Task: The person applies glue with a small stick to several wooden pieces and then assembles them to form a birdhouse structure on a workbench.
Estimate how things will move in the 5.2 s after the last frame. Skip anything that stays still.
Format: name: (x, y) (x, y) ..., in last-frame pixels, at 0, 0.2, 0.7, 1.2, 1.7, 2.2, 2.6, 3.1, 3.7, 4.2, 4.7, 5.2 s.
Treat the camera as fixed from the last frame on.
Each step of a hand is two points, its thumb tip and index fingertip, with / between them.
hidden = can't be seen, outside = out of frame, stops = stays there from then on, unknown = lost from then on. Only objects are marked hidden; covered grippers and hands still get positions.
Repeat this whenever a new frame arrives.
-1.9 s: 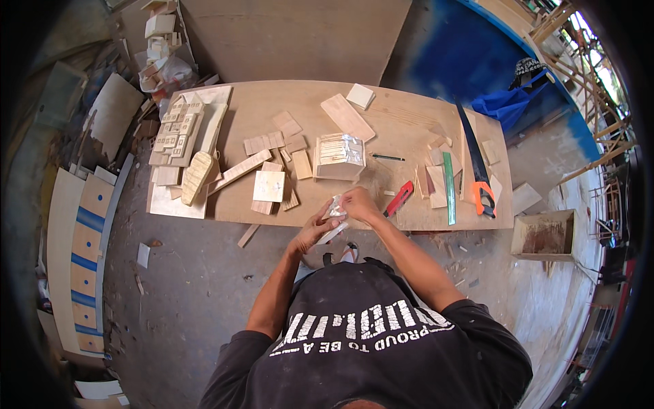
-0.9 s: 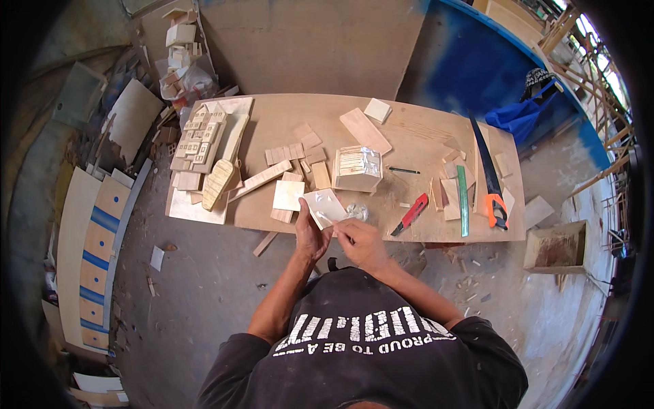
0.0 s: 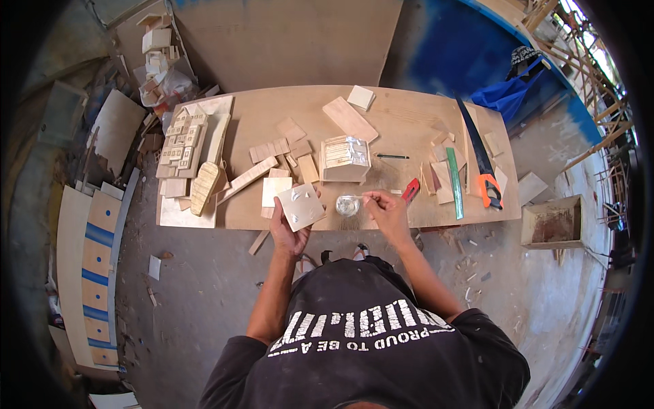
square wooden roof panel: (301, 207) (319, 225) (333, 229) (333, 227) (317, 221) (313, 213) (314, 211) (329, 223) (341, 227) (342, 228) (323, 234) (333, 220)
small glue stick: (353, 197) (353, 201) (340, 205) (345, 200) (332, 219) (334, 221) (334, 218) (356, 198) hidden hidden (374, 182) (367, 155)
left hand: (271, 199)/(299, 186) (302, 206)/(322, 203) (321, 210)/(334, 201) (320, 209)/(335, 200) (293, 207)/(318, 199) (287, 201)/(312, 190) (289, 200)/(314, 188) (310, 207)/(322, 198) (325, 210)/(332, 199) (327, 210)/(336, 199) (303, 218)/(319, 204) (308, 200)/(331, 185)
right hand: (366, 200)/(363, 203) (359, 203)/(358, 203) (348, 207)/(346, 208) (348, 198)/(348, 201) (344, 221)/(340, 221) (345, 224)/(341, 223) (348, 225)/(346, 220) (362, 200)/(363, 197) (347, 204)/(348, 203) (345, 197)/(345, 197) (387, 182)/(384, 183) (373, 159)/(373, 156)

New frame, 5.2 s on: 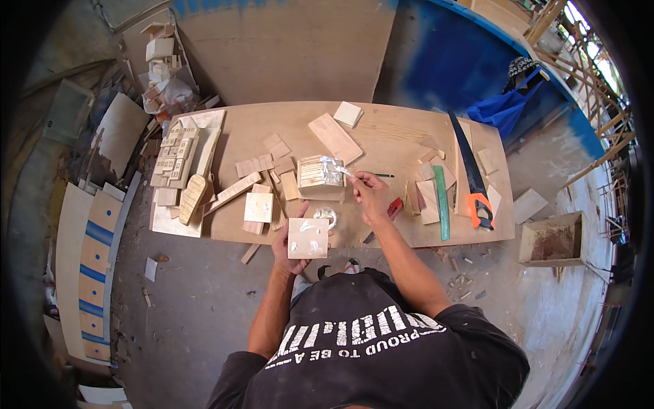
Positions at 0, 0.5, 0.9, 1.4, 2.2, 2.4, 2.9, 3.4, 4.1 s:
square wooden roof panel: (308, 238) (304, 233) (304, 232) (311, 228) (310, 221) (308, 222) (305, 222) (305, 221) (288, 221)
small glue stick: (347, 174) (350, 170) (346, 174) (353, 188) (339, 198) (340, 192) (333, 190) (332, 200) (328, 220)
left hand: (283, 218)/(308, 203) (278, 215)/(304, 200) (277, 215)/(303, 200) (289, 210)/(312, 197) (292, 198)/(317, 192) (290, 199)/(315, 193) (288, 199)/(313, 193) (287, 199)/(313, 194) (256, 206)/(285, 191)
right hand: (353, 178)/(353, 175) (357, 176)/(357, 173) (356, 184)/(355, 179) (360, 194)/(359, 191) (346, 208)/(344, 204) (345, 202)/(343, 197) (341, 195)/(337, 195) (344, 205)/(340, 206) (331, 223)/(334, 222)

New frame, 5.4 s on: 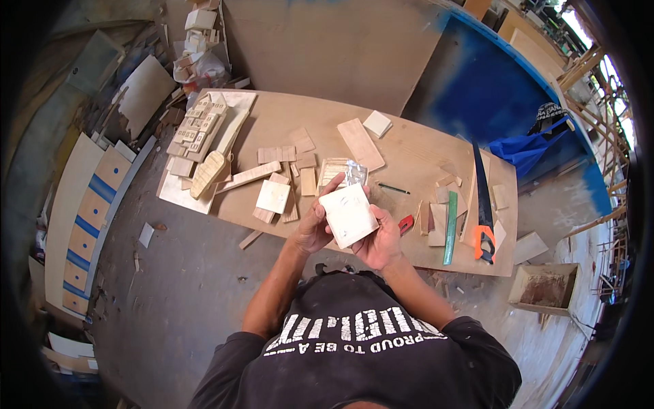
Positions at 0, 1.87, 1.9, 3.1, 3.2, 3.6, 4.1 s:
square wooden roof panel: (348, 215) (333, 229) (333, 229) (331, 216) (330, 216) (346, 229) (363, 175)
left hand: (323, 209)/(346, 178) (310, 225)/(338, 193) (308, 224)/(338, 192) (311, 210)/(334, 186) (310, 209)/(329, 186) (321, 240)/(343, 182) (327, 192)/(325, 157)
right hand: (376, 204)/(342, 202) (367, 264)/(354, 232) (370, 258)/(360, 225) (343, 248)/(342, 227) (345, 247)/(344, 229) (384, 220)/(340, 218) (372, 201)/(363, 167)

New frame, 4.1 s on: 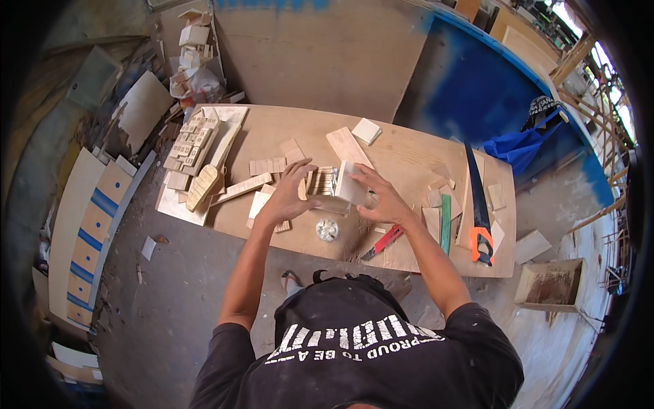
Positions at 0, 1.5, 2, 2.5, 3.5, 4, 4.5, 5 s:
left hand: (317, 201)/(313, 167) (322, 201)/(323, 170) (323, 201)/(330, 181) (323, 201)/(331, 185) (335, 204)/(338, 162) (320, 205)/(322, 163) stops
right hand: (361, 208)/(350, 176) (348, 207)/(351, 161) (350, 207)/(346, 165) (351, 208)/(345, 165) (354, 182)/(364, 169) (346, 205)/(349, 179) stops

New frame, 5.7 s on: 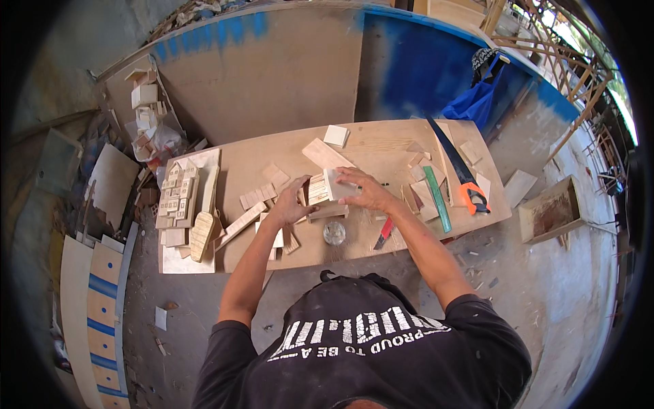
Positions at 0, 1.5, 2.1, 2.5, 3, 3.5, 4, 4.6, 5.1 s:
square wooden roof panel: (268, 234) (268, 234) (272, 232) (277, 222) (289, 242) (301, 204) (294, 226) (317, 242) (322, 244)
left hand: (319, 210)/(311, 177) (257, 216)/(255, 213) (267, 251)/(262, 216) (284, 245)/(256, 209) (269, 235)/(278, 233) (305, 227)/(302, 187) (279, 232)/(304, 213) (306, 238)/(325, 236) (311, 240)/(326, 238)
right hand: (340, 204)/(337, 182) (345, 181)/(353, 168) (363, 211)/(360, 185) (336, 231)/(333, 219) (314, 225)/(308, 219) (357, 199)/(356, 186) (353, 230)/(355, 223) (341, 239)/(339, 239) (339, 237)/(339, 238)

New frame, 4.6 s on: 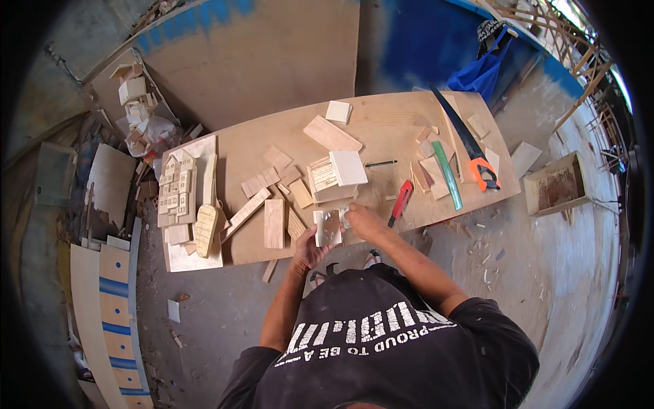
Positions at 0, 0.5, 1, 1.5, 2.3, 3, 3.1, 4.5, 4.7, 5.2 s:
square wooden roof panel: (327, 228) (332, 228) (338, 240) (363, 214) (357, 232) (341, 243) (339, 242) (355, 229) (363, 219) (364, 216)
small glue stick: hidden hidden (375, 179) (339, 153) (369, 167) hidden hidden (350, 167) stops
left hand: (314, 224)/(334, 219) (320, 225)/(335, 220) (341, 243)/(335, 209) (372, 230)/(349, 181) (359, 249)/(350, 207) (332, 238)/(339, 216) (331, 239)/(337, 217) (358, 245)/(351, 192) (367, 233)/(354, 180) (368, 232)/(350, 178)
right hand: (350, 220)/(349, 220) (348, 219)/(348, 219) (386, 185)/(379, 180) (353, 151)/(346, 149) (379, 170)/(375, 166) (351, 217)/(353, 218) (350, 220)/(350, 221) (366, 167)/(361, 165) (355, 166)/(350, 162) (356, 169)/(353, 165)

